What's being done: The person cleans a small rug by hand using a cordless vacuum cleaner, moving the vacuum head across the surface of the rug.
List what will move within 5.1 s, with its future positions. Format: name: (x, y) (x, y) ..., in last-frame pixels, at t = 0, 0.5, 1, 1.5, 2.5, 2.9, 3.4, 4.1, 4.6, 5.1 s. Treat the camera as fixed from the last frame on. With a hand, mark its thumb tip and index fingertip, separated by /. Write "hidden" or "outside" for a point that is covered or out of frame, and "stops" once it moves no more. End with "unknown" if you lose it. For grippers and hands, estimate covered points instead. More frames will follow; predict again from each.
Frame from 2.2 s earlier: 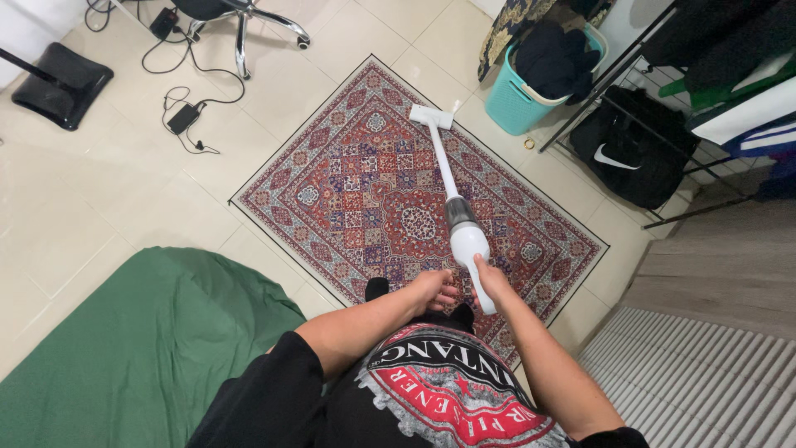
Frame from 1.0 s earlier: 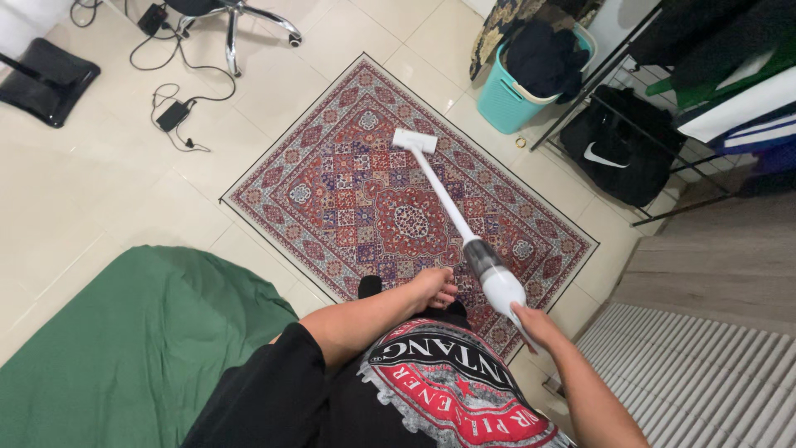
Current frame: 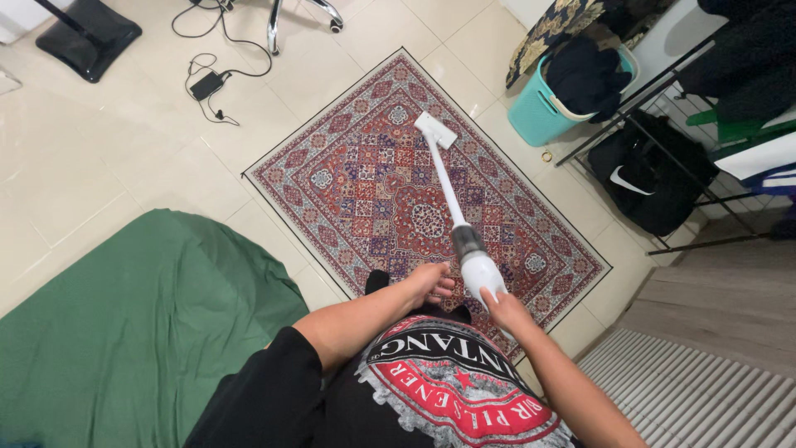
white cordless stick vacuum: (464, 234) (475, 272) (481, 210) (477, 177) (506, 256) (496, 187) (526, 220) (534, 262) (518, 223) (525, 222)
left hand: (447, 265)/(450, 274) (447, 261)/(452, 269) (443, 257)/(449, 266) (429, 252)/(436, 259) (488, 266)/(491, 273) (476, 263)/(481, 271) (482, 260)/(485, 268) (516, 267)/(517, 275) (517, 253)/(517, 263) (513, 241)/(512, 250)
right hand: (484, 290)/(493, 308) (512, 333)/(525, 345) (507, 253)/(520, 264) (492, 215)/(504, 238) (550, 310)/(564, 321) (521, 226)/(529, 251) (558, 272)/(577, 271) (573, 322)/(590, 323) (547, 279)/(559, 287) (565, 275)/(569, 288)

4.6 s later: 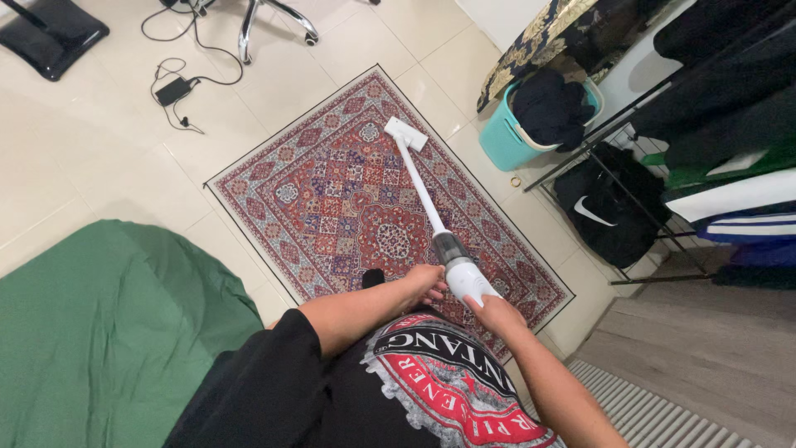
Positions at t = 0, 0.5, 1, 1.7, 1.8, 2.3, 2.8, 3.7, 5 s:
white cordless stick vacuum: (445, 241) (453, 240) (506, 271) (511, 196) (503, 193) (513, 213) (524, 203) (478, 122) (437, 164)
left hand: (443, 270)/(445, 279) (442, 258)/(443, 266) (456, 259)/(458, 267) (482, 254)/(482, 260) (493, 250)/(492, 256) (549, 261)/(550, 286) (571, 256)/(570, 277) (516, 170)/(501, 183) (440, 228)/(427, 228)
right hand: (467, 298)/(481, 306) (485, 295)/(491, 308) (566, 328)/(573, 335) (547, 238)/(555, 252) (536, 238)/(541, 256) (559, 259)/(551, 283) (583, 241)/(576, 266) (523, 162)/(508, 178) (609, 209)/(612, 215)

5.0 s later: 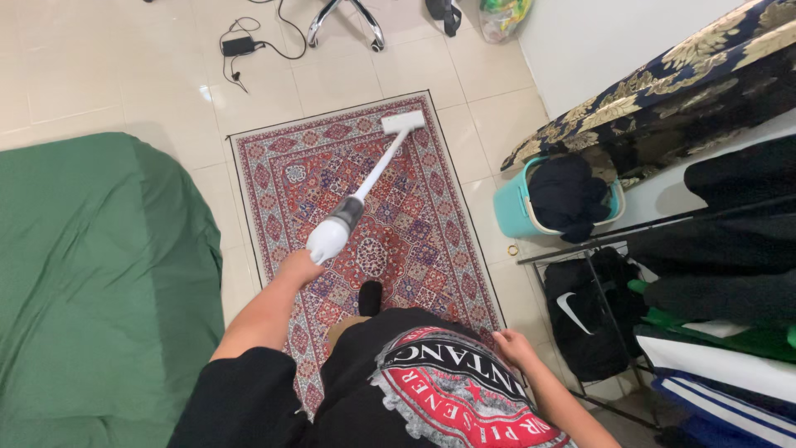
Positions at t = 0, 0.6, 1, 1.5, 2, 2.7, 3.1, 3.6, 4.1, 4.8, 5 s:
white cordless stick vacuum: (351, 208) (402, 208) (412, 202) (415, 162) (419, 158) (404, 156) (419, 172) (429, 180) (432, 167) (465, 218) (476, 215)
left hand: (319, 268)/(313, 261) (418, 272)/(416, 279) (444, 257)/(441, 268) (440, 203)/(440, 212) (467, 241)/(446, 191) (407, 222)/(423, 186) (433, 244)/(443, 215) (454, 242)/(460, 222) (449, 227)/(457, 209) (510, 286)/(513, 268) (518, 282)/(523, 264)
right hand: (489, 328)/(494, 336) (467, 297)/(465, 302) (444, 304)/(452, 293) (430, 251)/(451, 228) (436, 242)/(439, 223) (417, 235)/(413, 223) (436, 258)/(440, 230) (448, 268)/(445, 261) (444, 240)/(445, 236) (506, 304)/(503, 295) (516, 299)/(514, 287)

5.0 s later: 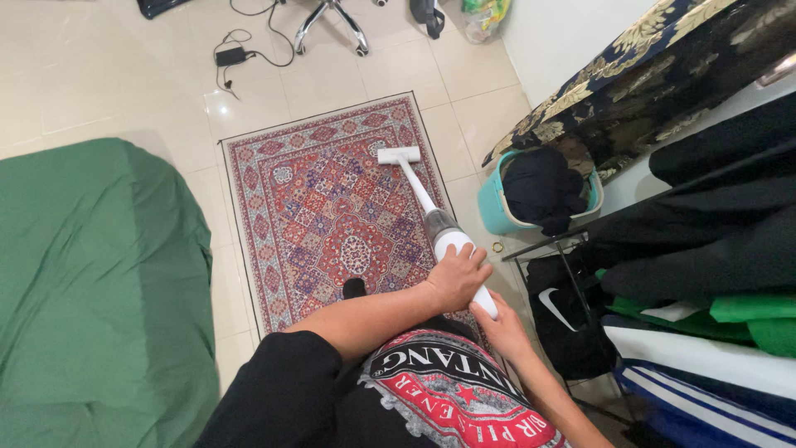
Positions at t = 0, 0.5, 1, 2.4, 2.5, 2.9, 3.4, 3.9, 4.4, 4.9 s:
white cordless stick vacuum: (438, 220) (441, 181) (435, 133) (445, 149) (441, 136) (432, 113) (462, 166) (468, 182) (428, 157) (408, 144)
left hand: (476, 289)/(480, 271) (472, 245)/(475, 230) (465, 189)/(469, 173) (479, 210)/(484, 200) (471, 197)/(476, 186) (451, 181)/(460, 166) (507, 238)/(509, 223) (523, 253)/(524, 239) (466, 228)/(470, 215) (427, 215)/(435, 201)
right hand: (474, 307)/(475, 295) (467, 261)/(468, 256) (461, 205)/(463, 202) (476, 223)/(478, 216) (468, 208)/(471, 202) (453, 187)/(457, 185) (510, 247)/(506, 244) (528, 261)/(523, 264) (470, 234)/(468, 237) (432, 222)/(433, 231)

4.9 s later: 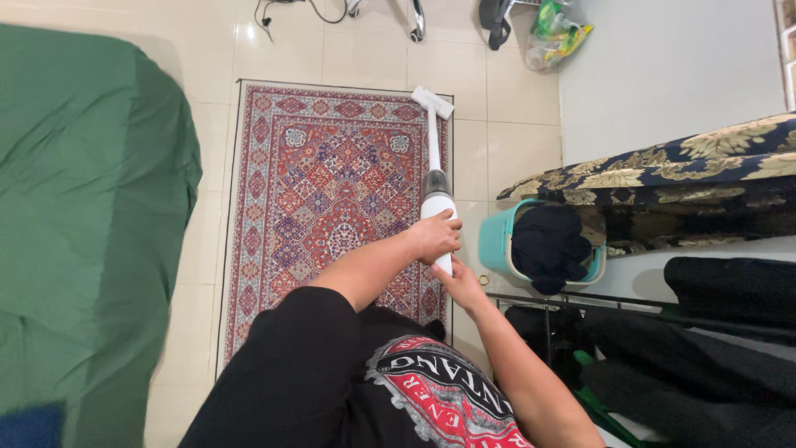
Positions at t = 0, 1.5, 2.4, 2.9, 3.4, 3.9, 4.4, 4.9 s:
white cordless stick vacuum: (435, 182) (446, 191) (443, 266) (441, 239) (424, 217) (432, 233) (484, 256) (441, 202)
left hand: (432, 260)/(445, 249) (464, 264)/(481, 232) (485, 344)/(496, 327) (478, 312)/(486, 295) (447, 292)/(456, 278) (458, 324)/(470, 311) (512, 349)/(531, 342) (480, 280)/(492, 267)
right hand: (435, 267)/(434, 275) (458, 266)/(454, 278) (506, 356)/(519, 348) (488, 322)/(504, 313) (449, 300)/(468, 295) (467, 321)/(461, 329) (530, 338)/(515, 355) (491, 270)/(481, 290)

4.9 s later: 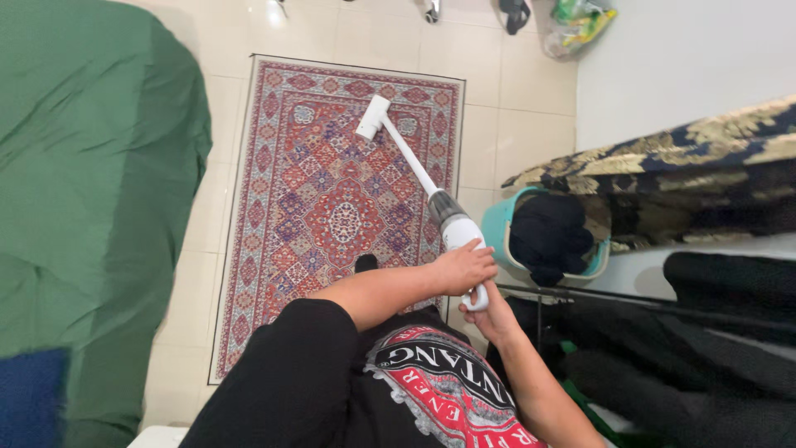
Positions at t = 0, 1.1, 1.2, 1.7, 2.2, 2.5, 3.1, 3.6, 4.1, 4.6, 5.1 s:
white cordless stick vacuum: (442, 203) (419, 238) (412, 230) (381, 182) (320, 199) (269, 241) (238, 197) (276, 202) (182, 256) (217, 194) (336, 178)
left hand: (476, 285)/(489, 273) (460, 327)/(468, 316) (448, 314)/(454, 306) (403, 253)/(396, 231) (321, 278)/(312, 272) (242, 320)/(238, 310) (163, 261)/(164, 248) (232, 276)/(230, 257) (59, 302)/(59, 299) (118, 236)/(115, 230) (350, 255)/(330, 245)
right hand: (489, 275)/(477, 294) (467, 324)/(466, 343) (454, 315)/(455, 334) (414, 254)/(407, 270) (331, 309)/(324, 307) (393, 253)/(394, 257) (456, 281)/(455, 281) (451, 276)/(451, 278) (464, 273)/(466, 276) (458, 280)/(461, 284) (418, 268)/(420, 270)

